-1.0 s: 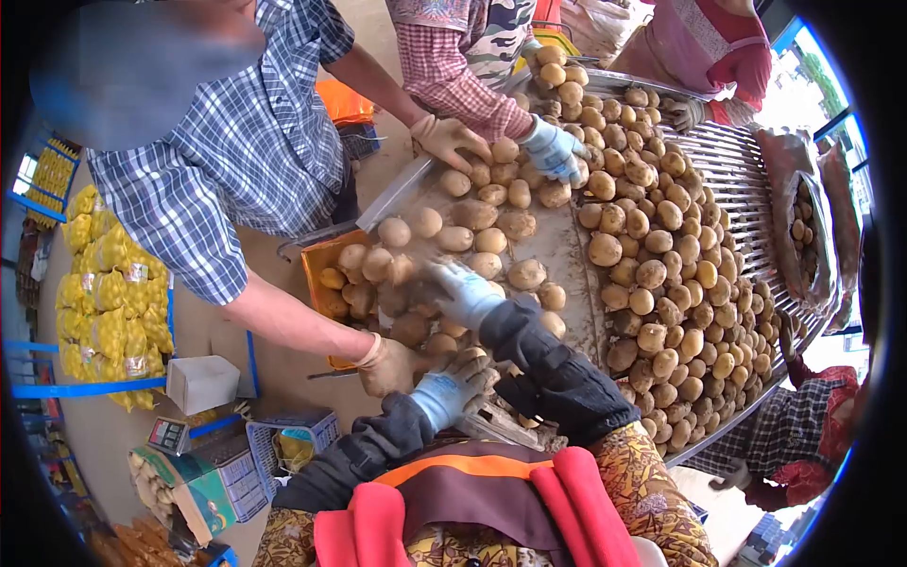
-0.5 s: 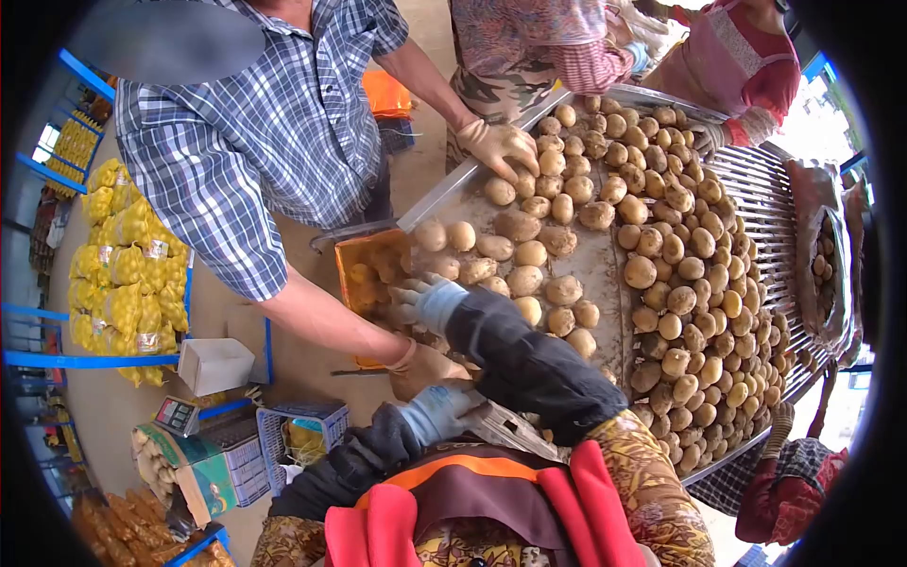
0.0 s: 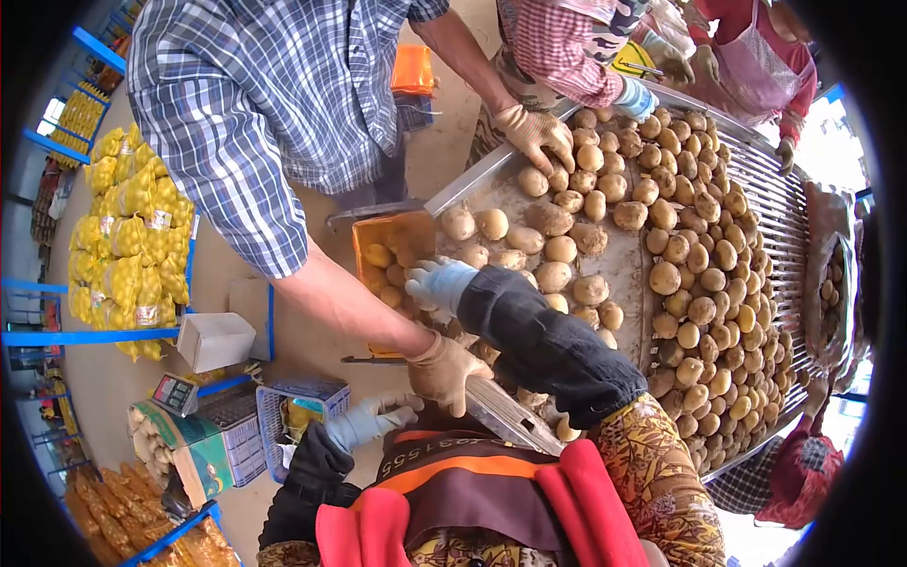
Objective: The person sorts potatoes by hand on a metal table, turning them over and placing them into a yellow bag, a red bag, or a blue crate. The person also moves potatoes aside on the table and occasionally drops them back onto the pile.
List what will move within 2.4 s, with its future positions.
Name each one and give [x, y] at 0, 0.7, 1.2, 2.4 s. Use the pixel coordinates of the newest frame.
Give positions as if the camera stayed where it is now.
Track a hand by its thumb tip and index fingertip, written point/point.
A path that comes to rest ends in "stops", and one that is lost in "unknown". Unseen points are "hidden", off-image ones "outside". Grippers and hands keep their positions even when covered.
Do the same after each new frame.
large brown potato: hidden [524, 353] [591, 384] [576, 383]
left hand: [411, 414]/[422, 403] [526, 378]/[518, 315] [576, 410]/[599, 354] [571, 402]/[582, 357]
right hand: [427, 300]/[408, 286] [550, 349]/[534, 320] [605, 410]/[609, 365] [611, 379]/[579, 370]

